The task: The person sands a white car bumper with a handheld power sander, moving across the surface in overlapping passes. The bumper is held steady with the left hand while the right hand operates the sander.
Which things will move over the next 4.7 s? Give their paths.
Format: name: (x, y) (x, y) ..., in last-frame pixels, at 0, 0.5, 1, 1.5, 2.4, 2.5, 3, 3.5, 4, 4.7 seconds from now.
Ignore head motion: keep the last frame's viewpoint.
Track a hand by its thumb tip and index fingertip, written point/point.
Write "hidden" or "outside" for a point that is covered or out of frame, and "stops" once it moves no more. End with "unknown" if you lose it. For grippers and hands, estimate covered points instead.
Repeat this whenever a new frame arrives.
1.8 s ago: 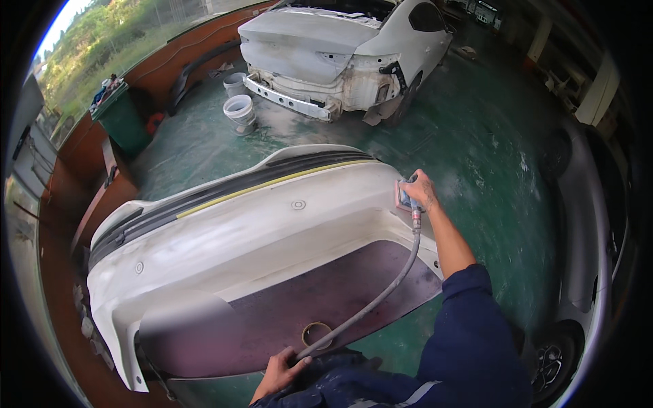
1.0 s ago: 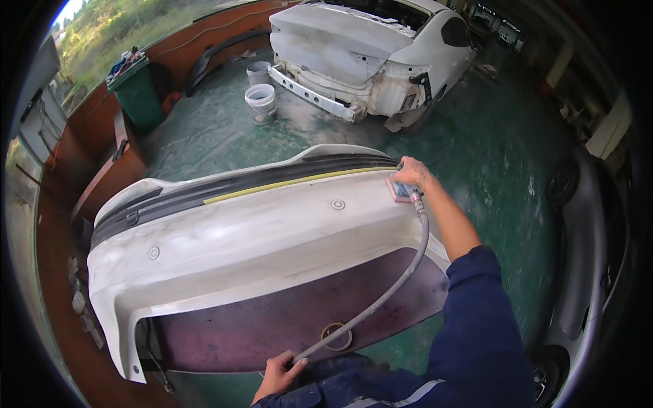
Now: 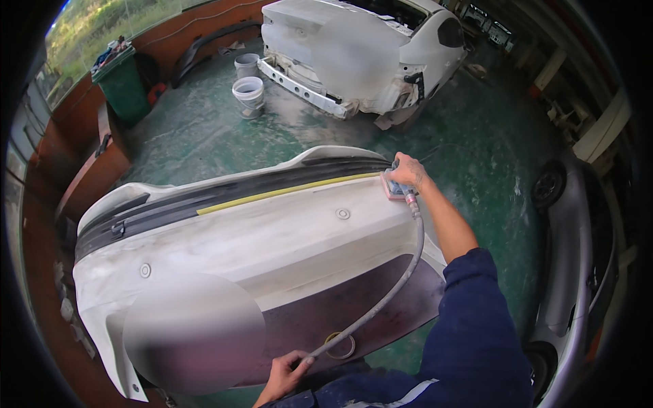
handheld power sander: (396, 184) (393, 183) (400, 182) (397, 181) (397, 185) (388, 186) (391, 185) (398, 186) (346, 194) (340, 194)
gray sander hose: (388, 298) (398, 297) (403, 295) (406, 292) (406, 302) (408, 307) (401, 304) (399, 299) (405, 312) (397, 313)
left hand: (312, 361)/(311, 359) (322, 360)/(321, 356) (329, 358)/(327, 353) (332, 357)/(330, 353) (334, 361)/(331, 356) (336, 363)/(333, 358) (334, 364)/(330, 358) (332, 363)/(328, 358) (335, 375)/(322, 374) (331, 376)/(318, 376)
right hand: (388, 176)/(395, 162) (384, 176)/(391, 162) (389, 176)/(393, 162) (387, 176)/(392, 163) (387, 179)/(395, 166) (382, 180)/(390, 167) (383, 179)/(391, 163) (389, 178)/(397, 165) (336, 189)/(344, 170) (333, 189)/(338, 167)

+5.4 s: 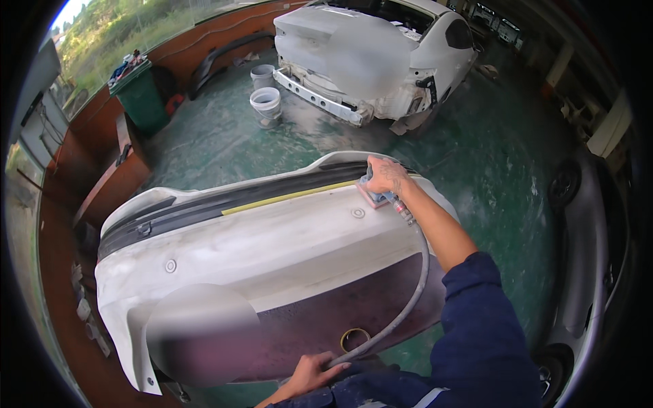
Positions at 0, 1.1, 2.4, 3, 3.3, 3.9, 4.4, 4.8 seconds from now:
handheld power sander: (374, 191) (364, 193) (339, 190) (349, 188) (335, 190) (285, 205) (329, 199) (312, 200)
gray sander hose: (411, 305) (416, 307) (429, 284) (437, 285) (429, 283) (414, 292) (438, 281) (441, 282)
left hand: (347, 366)/(335, 368) (353, 366)/(345, 363) (393, 337)/(389, 331) (389, 344)/(387, 334) (384, 341)/(382, 335) (359, 358)/(354, 362) (376, 350)/(370, 355) (378, 352)/(373, 355)
right hand: (366, 185)/(372, 167) (361, 190)/(362, 173) (351, 201)/(337, 183) (358, 200)/(344, 184) (351, 201)/(337, 185) (301, 214)/(287, 197) (337, 208)/(330, 190) (319, 207)/(312, 188)

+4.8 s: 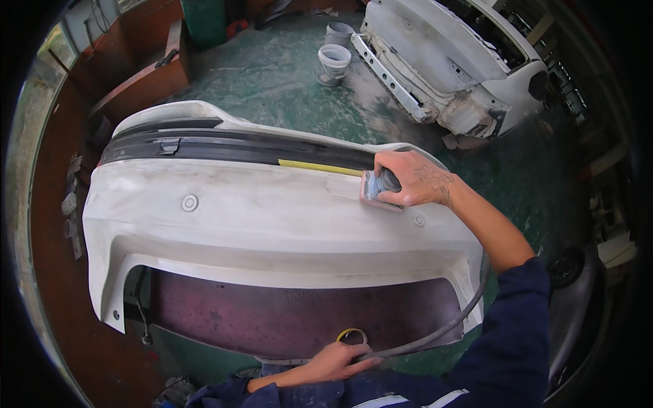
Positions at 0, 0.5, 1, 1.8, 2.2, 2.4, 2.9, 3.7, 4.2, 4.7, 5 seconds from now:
handheld power sander: (381, 188) (349, 182) (260, 181) (259, 196) (321, 199) (382, 204) (324, 198) (405, 213) (276, 209) (321, 207) (222, 195)
gray sander hose: (461, 317) (453, 314) (409, 317) (408, 327) (431, 333) (449, 338) (420, 337) (447, 349) (405, 338) (424, 339) (375, 333)
left hand: (379, 363)/(368, 362) (378, 361)/(368, 362) (364, 360)/(354, 363) (356, 364)/(349, 368) (359, 372)/(348, 375) (364, 374)/(351, 376) (351, 370)/(343, 370) (358, 377)/(342, 376) (345, 372)/(334, 373) (339, 376)/(328, 375) (311, 369)/(306, 370)
right hand: (385, 197)/(385, 175) (355, 193)/(354, 169) (271, 191)/(265, 167) (257, 210)/(261, 178) (313, 210)/(321, 176) (372, 210)/(383, 182) (316, 213)/(321, 179) (394, 219)/(404, 192) (270, 225)/(279, 190) (317, 221)/(325, 186) (225, 210)/(229, 177)

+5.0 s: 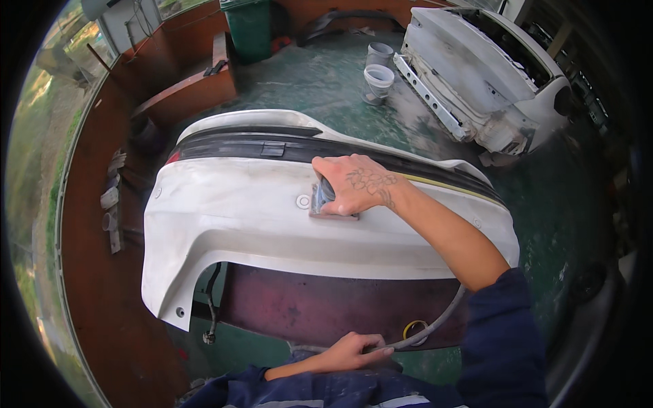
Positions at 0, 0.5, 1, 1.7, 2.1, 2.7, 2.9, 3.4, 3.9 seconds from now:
handheld power sander: (326, 196) (389, 213) (369, 199) (315, 172) (380, 176) (265, 167) (246, 172) (335, 189) (320, 186)
gray sander hose: (445, 315) (479, 333) (462, 319) (443, 294) (470, 297) (421, 285) (413, 287) (458, 295) (453, 289)
left hand: (391, 352)/(381, 356) (393, 356)/(381, 363) (391, 351)/(383, 357) (383, 333)/(379, 341) (385, 341)/(382, 348) (367, 330)/(363, 340) (361, 329)/(358, 339) (375, 342)/(373, 347) (364, 341)/(362, 347)
right hand: (329, 208)/(333, 180) (388, 226)/(393, 199) (368, 213)/(374, 185) (327, 185)/(324, 157) (382, 191)/(384, 166) (277, 171)/(267, 152) (263, 175)/(252, 156) (337, 202)/(340, 172) (319, 195)/(325, 165)

